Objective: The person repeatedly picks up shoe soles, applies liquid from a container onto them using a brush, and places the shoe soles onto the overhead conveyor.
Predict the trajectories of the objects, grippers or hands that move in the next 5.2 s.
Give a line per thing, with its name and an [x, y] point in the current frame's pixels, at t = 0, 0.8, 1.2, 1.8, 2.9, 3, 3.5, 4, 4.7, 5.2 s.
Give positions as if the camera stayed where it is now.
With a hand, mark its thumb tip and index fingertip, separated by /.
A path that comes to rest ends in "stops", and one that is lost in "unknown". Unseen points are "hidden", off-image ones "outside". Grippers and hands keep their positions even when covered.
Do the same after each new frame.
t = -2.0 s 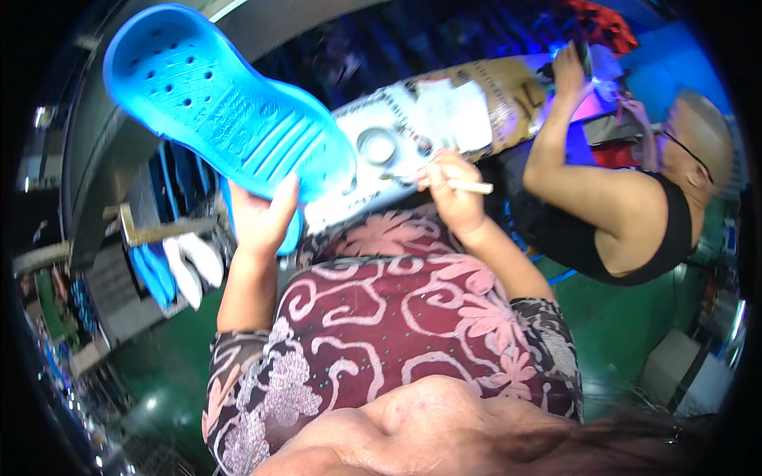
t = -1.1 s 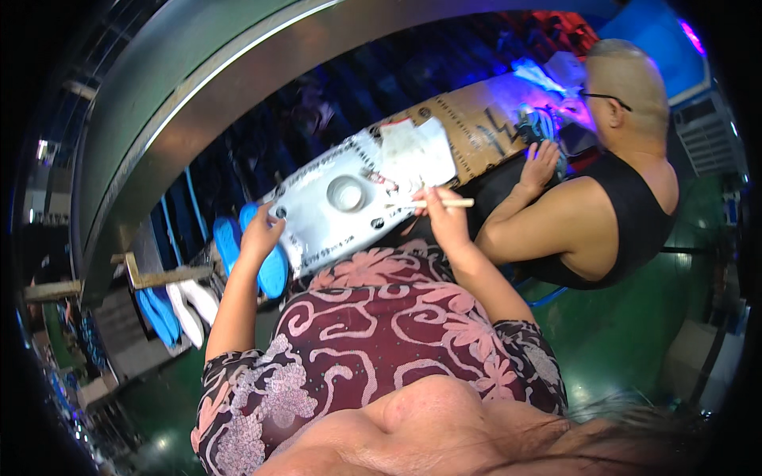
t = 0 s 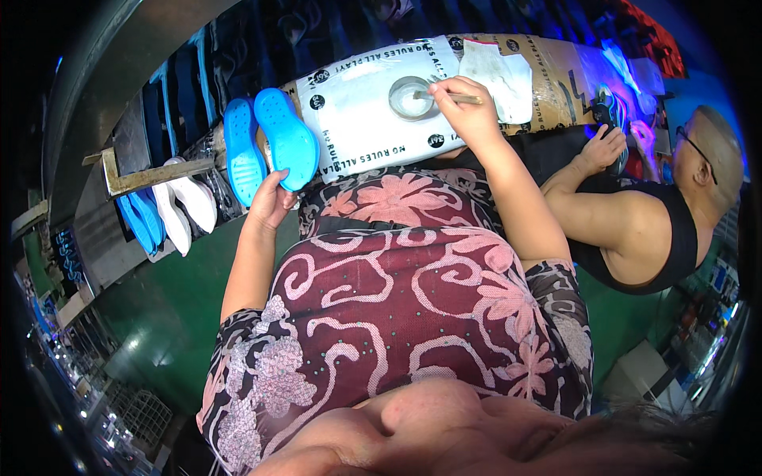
wooden-handled brush: [448, 96] [452, 140] [426, 149] [438, 149] [426, 151] [427, 154] [485, 151] [484, 148] [450, 134] [461, 140]
stack of blue shoe soles: [286, 138] [292, 72] [296, 72] [294, 77] [279, 97] [278, 98] [235, 67] hidden hidden hidden
stack of blue shoe soles: [243, 151] [243, 151] [243, 151] [243, 151] [243, 151] [243, 151] [243, 151] [232, 151] [226, 151] [233, 135]
left hand: [285, 169]/[291, 173] [339, 133]/[318, 110] [346, 133]/[324, 106] [346, 136]/[322, 108] [347, 140]/[328, 118] [347, 140]/[331, 118] [340, 124]/[304, 84] unknown
right hand: [432, 93]/[433, 93] [455, 122]/[436, 132] [418, 140]/[414, 143] [421, 138]/[420, 142] [418, 137]/[415, 142] [413, 141]/[416, 144] [473, 131]/[464, 139] [487, 130]/[472, 138] [451, 119]/[435, 127] [462, 125]/[445, 133]

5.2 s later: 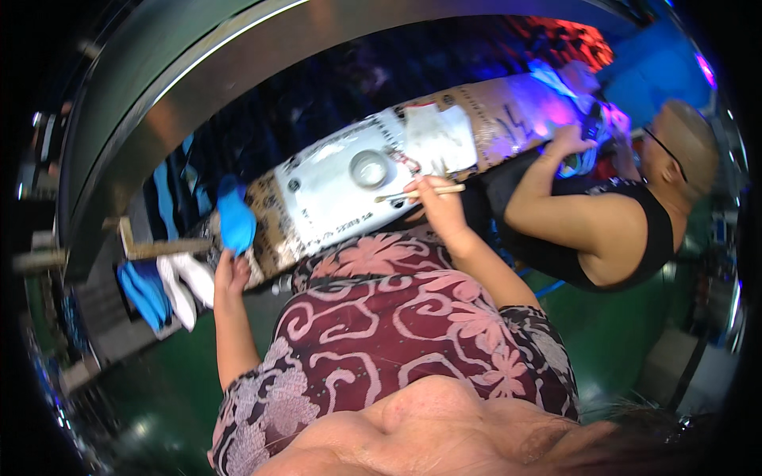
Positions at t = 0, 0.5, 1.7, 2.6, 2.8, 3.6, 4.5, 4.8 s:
wooden-handled brush: [420, 193] [412, 186] [390, 209] [396, 210] [385, 210] [382, 213] [428, 193] [435, 195]
stack of blue shoe soles: [235, 217] [256, 190] [280, 163] [266, 169] [266, 170] [266, 176] hidden hidden
left hand: [230, 245]/[233, 251] [295, 228]/[281, 213] [323, 211]/[311, 196] [318, 206]/[306, 190] [319, 208]/[309, 193] [320, 210]/[314, 198] outside [340, 145]/[351, 137]
right hand: [418, 179]/[407, 190] [413, 169]/[399, 183] [376, 201]/[381, 206] [380, 201]/[383, 208] [377, 200]/[379, 206] [371, 207]/[375, 208] [429, 179]/[417, 191] [442, 178]/[430, 190]

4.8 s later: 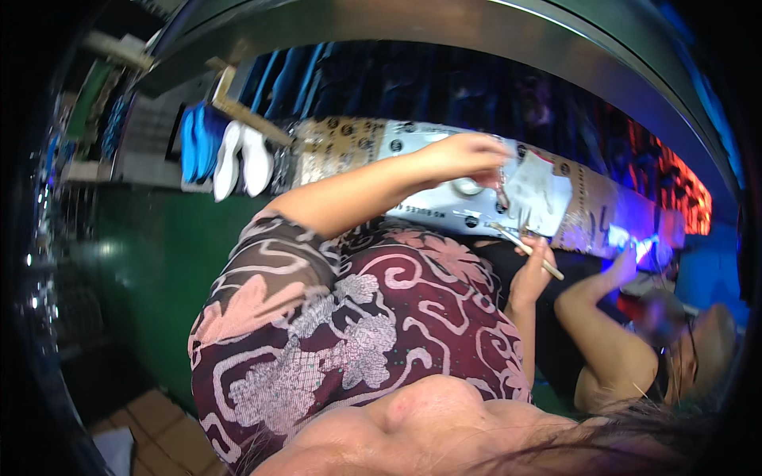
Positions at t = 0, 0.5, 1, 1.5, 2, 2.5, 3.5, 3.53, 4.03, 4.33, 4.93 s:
wooden-handled brush: [526, 249] [506, 223] [503, 227] [514, 228] [523, 235] [486, 209] [474, 209] [480, 207] [508, 187] [506, 185] [483, 198]
stack of white shoe soles: [256, 159] [251, 156] [225, 157] [259, 212] [382, 175] [421, 170] [433, 161] [434, 160] [445, 163] [449, 164] [443, 152]
stack of white shoe soles: [227, 161] [227, 161] [227, 161] [281, 200] [373, 162] [391, 162] stops
left hand: [500, 161]/[506, 159] [246, 182]/[249, 189] [205, 181]/[208, 183] [227, 228]/[235, 225] [360, 210]/[360, 211] [398, 200]/[405, 184] [412, 201]/[415, 178] [412, 201]/[415, 178] [421, 204]/[425, 179] [426, 205]/[430, 179] [426, 191]/[429, 167]
right hand: [542, 240]/[525, 241] [523, 207]/[504, 213] [520, 213]/[502, 219] [525, 216]/[510, 219] [532, 224]/[517, 220] [487, 211]/[486, 197] [466, 208]/[465, 196] [472, 205]/[470, 193] [521, 180]/[499, 171] [518, 177]/[496, 169] [487, 190]/[474, 186]

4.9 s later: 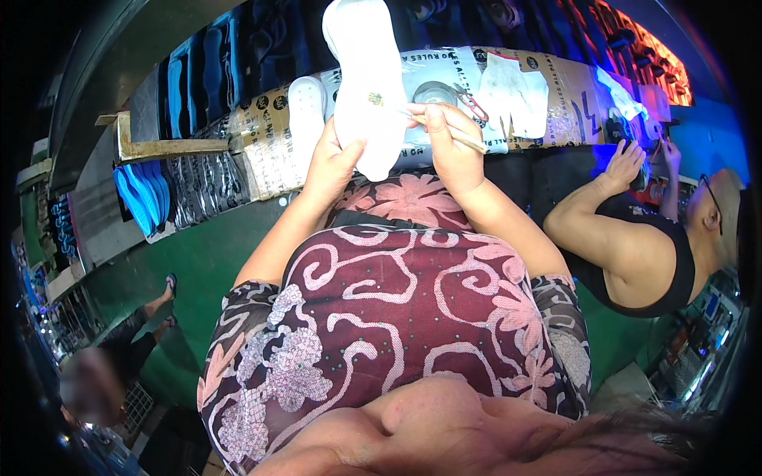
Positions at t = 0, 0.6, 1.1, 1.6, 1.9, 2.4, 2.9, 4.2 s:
wooden-handled brush: [429, 121] [442, 115] [440, 130] [437, 151] [454, 122] [422, 135] [405, 166] [444, 152]
left hand: [365, 137]/[361, 110] [356, 123]/[362, 105] [350, 122]/[360, 108] [352, 126]/[357, 111] [362, 128]/[365, 111] [360, 131]/[367, 113] [347, 125]/[357, 112] [359, 133]/[361, 114]
right hand: [430, 111]/[414, 112] [463, 95]/[429, 105] [446, 112]/[423, 121] [433, 131]/[419, 143] [467, 97]/[435, 113] [416, 134]/[411, 127] [406, 175]/[392, 164] [440, 131]/[424, 144]

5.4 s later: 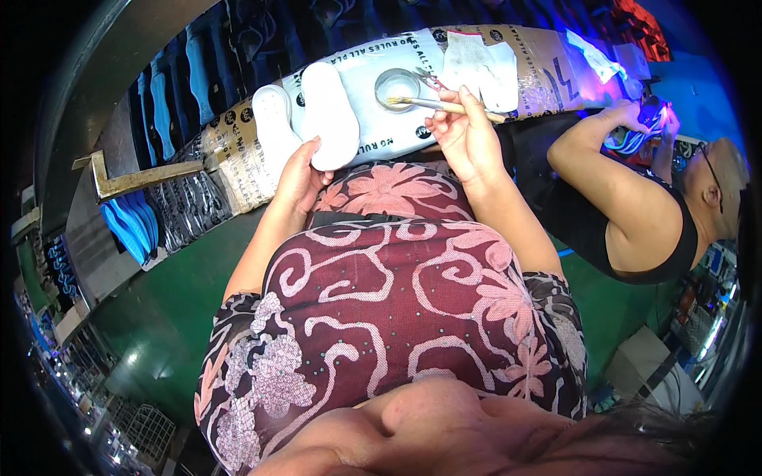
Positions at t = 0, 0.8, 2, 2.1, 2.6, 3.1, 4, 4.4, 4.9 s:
wooden-handled brush: [445, 106] [434, 113] [396, 146] [401, 145] [439, 111] [444, 110] [424, 93] [453, 93] [460, 102]
stack of white shoe soles: [329, 115] [324, 108] [330, 101] [330, 99] [329, 98] [332, 117] [328, 118] [312, 107] [288, 71]
left hand: [317, 138]/[329, 140] [318, 133]/[331, 134] [329, 141]/[332, 128] [329, 140]/[331, 127] [325, 133]/[333, 124] [324, 140]/[336, 145] [316, 142]/[332, 144] [322, 142]/[327, 136] [326, 120]/[312, 103]
right hand: [470, 89]/[444, 97] [447, 104]/[429, 102] [389, 149]/[382, 138] [393, 151]/[384, 138] [461, 96]/[433, 101] [470, 92]/[437, 103] [413, 88]/[413, 90] [456, 76]/[439, 86] [475, 83]/[446, 91]

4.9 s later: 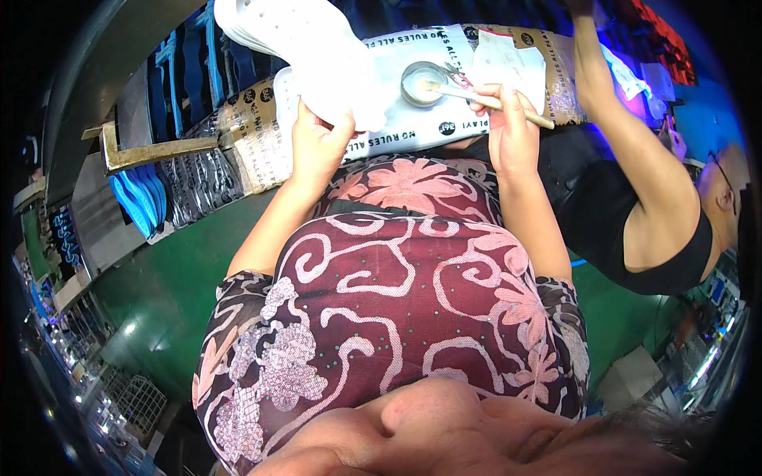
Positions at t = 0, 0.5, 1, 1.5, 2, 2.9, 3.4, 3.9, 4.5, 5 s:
wooden-handled brush: [489, 102] [442, 137] [448, 135] [440, 138] [441, 142] [460, 134] [446, 138] [447, 142] [441, 139] [493, 141]
stack of white shoe soles: [316, 54] [300, 54] [305, 56] [297, 60] [271, 75] [282, 57] [292, 61] [281, 68] [277, 82] outside
left hand: [351, 107]/[337, 88] [359, 113]/[331, 80] [360, 117]/[335, 83] [359, 117]/[333, 86] [356, 116]/[346, 96] [352, 109]/[329, 83] [355, 117]/[332, 88] [356, 119]/[332, 89] [357, 119]/[348, 99] [347, 106]/[338, 64]
right hand: [507, 86]/[476, 90] [435, 127]/[432, 127] [438, 118]/[433, 124] [430, 127]/[430, 130] [428, 128]/[430, 133] [455, 116]/[445, 123] [435, 125]/[435, 128] [434, 130]/[434, 132] [436, 121]/[430, 130] [504, 121]/[478, 131]

